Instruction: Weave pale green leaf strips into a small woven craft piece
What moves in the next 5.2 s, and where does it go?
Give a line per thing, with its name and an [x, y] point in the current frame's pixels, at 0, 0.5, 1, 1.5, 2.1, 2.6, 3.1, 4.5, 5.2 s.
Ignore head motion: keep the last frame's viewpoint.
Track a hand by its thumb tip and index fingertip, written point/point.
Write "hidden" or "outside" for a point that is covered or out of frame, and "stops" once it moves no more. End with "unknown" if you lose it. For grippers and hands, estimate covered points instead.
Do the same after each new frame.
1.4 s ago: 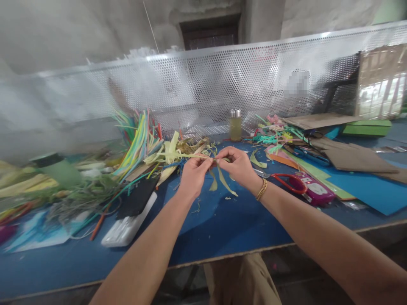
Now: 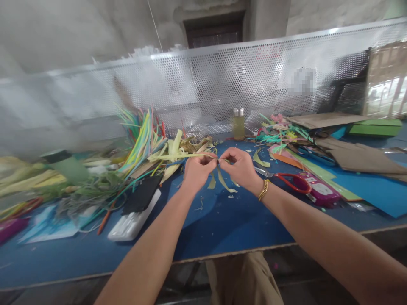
left hand: [217, 162]/[217, 163] [218, 159]/[218, 155] [216, 157]/[216, 156] [212, 157]/[217, 158] [212, 155]/[212, 147] [215, 159]/[216, 154] [212, 159]/[215, 161] [221, 166]/[221, 172] [220, 164]/[222, 165]
right hand: [222, 162]/[223, 165] [223, 156]/[223, 153] [218, 162]/[223, 170] [217, 162]/[222, 172] [224, 156]/[222, 156] [221, 157]/[220, 158] [224, 162]/[222, 160] [222, 159]/[225, 166] [221, 158]/[222, 163]

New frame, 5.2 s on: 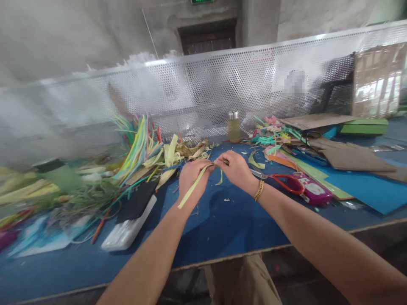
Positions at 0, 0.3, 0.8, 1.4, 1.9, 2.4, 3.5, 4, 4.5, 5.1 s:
left hand: [214, 168]/[216, 169] [211, 164]/[212, 164] [206, 161]/[209, 160] [210, 163]/[209, 164] [209, 164]/[208, 164] [211, 164]/[208, 166] [215, 165]/[211, 161] [215, 164]/[212, 160] [211, 161]/[208, 164] [211, 165]/[207, 167]
right hand: [215, 161]/[217, 166] [213, 161]/[218, 168] [215, 163]/[214, 162] [213, 163]/[216, 162] [215, 163]/[216, 160] [214, 162]/[215, 160] [217, 162]/[220, 154] [217, 162]/[220, 154] [216, 163]/[213, 163] [212, 169]/[214, 173]

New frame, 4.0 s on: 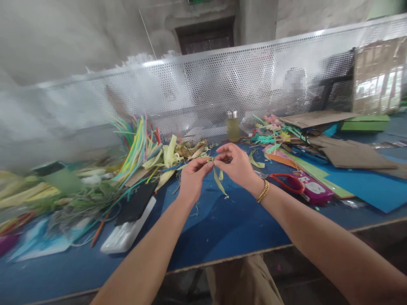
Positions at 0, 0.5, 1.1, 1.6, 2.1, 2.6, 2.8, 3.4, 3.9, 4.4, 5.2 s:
pale green woven leaf strips: [214, 163] [209, 163] [207, 168] [207, 169] [207, 169] [211, 163] [212, 162] [210, 161] [211, 161] [206, 159] [211, 163]
left hand: [214, 164]/[210, 160] [210, 161]/[207, 164] [210, 166]/[206, 167] [211, 167]/[207, 169] [210, 165]/[206, 168] [211, 164]/[210, 164] [212, 165]/[210, 164] [210, 163]/[207, 161] [211, 163]/[207, 161] [205, 160]/[200, 160] [214, 168]/[210, 166]
right hand: [216, 163]/[218, 154] [214, 164]/[212, 163] [210, 170]/[213, 174] [210, 171]/[213, 175] [209, 171]/[212, 175] [211, 162]/[216, 167] [212, 160]/[218, 166] [211, 160]/[216, 164] [210, 162]/[214, 161] [213, 164]/[212, 167] [215, 162]/[216, 166]

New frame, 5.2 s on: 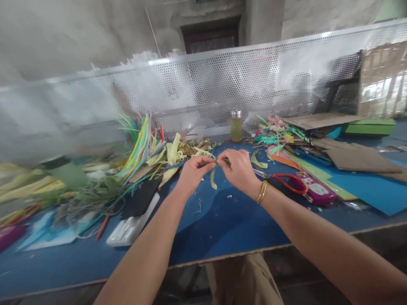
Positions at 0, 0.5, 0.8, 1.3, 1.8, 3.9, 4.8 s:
pale green woven leaf strips: [216, 162] [214, 163] [213, 167] [214, 166] [214, 171] [212, 166] [212, 163]
left hand: [218, 167]/[214, 164] [216, 165]/[210, 164] [215, 169]/[208, 169] [215, 168]/[208, 168] [215, 174]/[210, 171] [214, 166]/[211, 169] [211, 165]/[209, 163]
right hand: [219, 161]/[220, 165] [219, 158]/[226, 163] [232, 150]/[218, 152] [217, 164]/[218, 168] [218, 171]/[216, 173] [218, 157]/[214, 157] [217, 167]/[217, 168]

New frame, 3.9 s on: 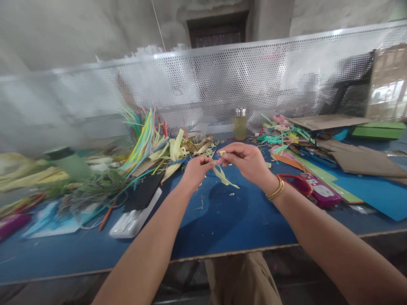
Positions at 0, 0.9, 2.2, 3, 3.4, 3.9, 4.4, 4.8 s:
left hand: [217, 163]/[214, 166] [214, 163]/[212, 160] [218, 162]/[217, 161] [221, 164]/[219, 161] [224, 167]/[221, 162] [220, 167]/[216, 156] [223, 168]/[217, 158] [223, 171]/[219, 159]
right hand: [223, 154]/[219, 154] [220, 164]/[221, 165] [221, 161]/[220, 166] [225, 163]/[222, 164] [225, 164]/[224, 159] [225, 163]/[221, 161] [227, 164]/[226, 158] [223, 166]/[223, 166]

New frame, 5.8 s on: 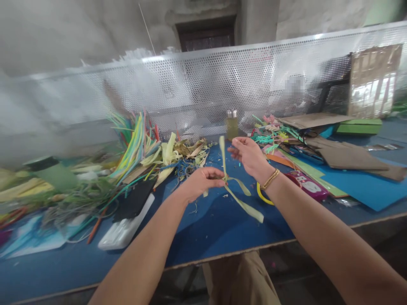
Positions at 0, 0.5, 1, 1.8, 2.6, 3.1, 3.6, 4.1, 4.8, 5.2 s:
pale green woven leaf strips: [226, 180] [213, 172] [216, 169] [218, 171] [213, 165] [215, 163] [217, 162] [215, 160] [210, 158] [211, 160]
left hand: [226, 184]/[225, 178] [215, 164]/[213, 170] [216, 167]/[210, 170] [220, 169]/[218, 171] [212, 160]/[209, 166] [210, 167]/[209, 166] [204, 163]/[202, 165] [211, 164]/[213, 169] [209, 160]/[207, 158] [212, 161]/[209, 159]
right hand: [231, 140]/[234, 145] [217, 167]/[220, 171] [221, 162]/[224, 166] [216, 167]/[217, 170] [213, 170]/[212, 168] [215, 168]/[215, 167] [216, 165]/[219, 166] [214, 163]/[217, 159] [210, 166]/[216, 159] [214, 165]/[218, 171]

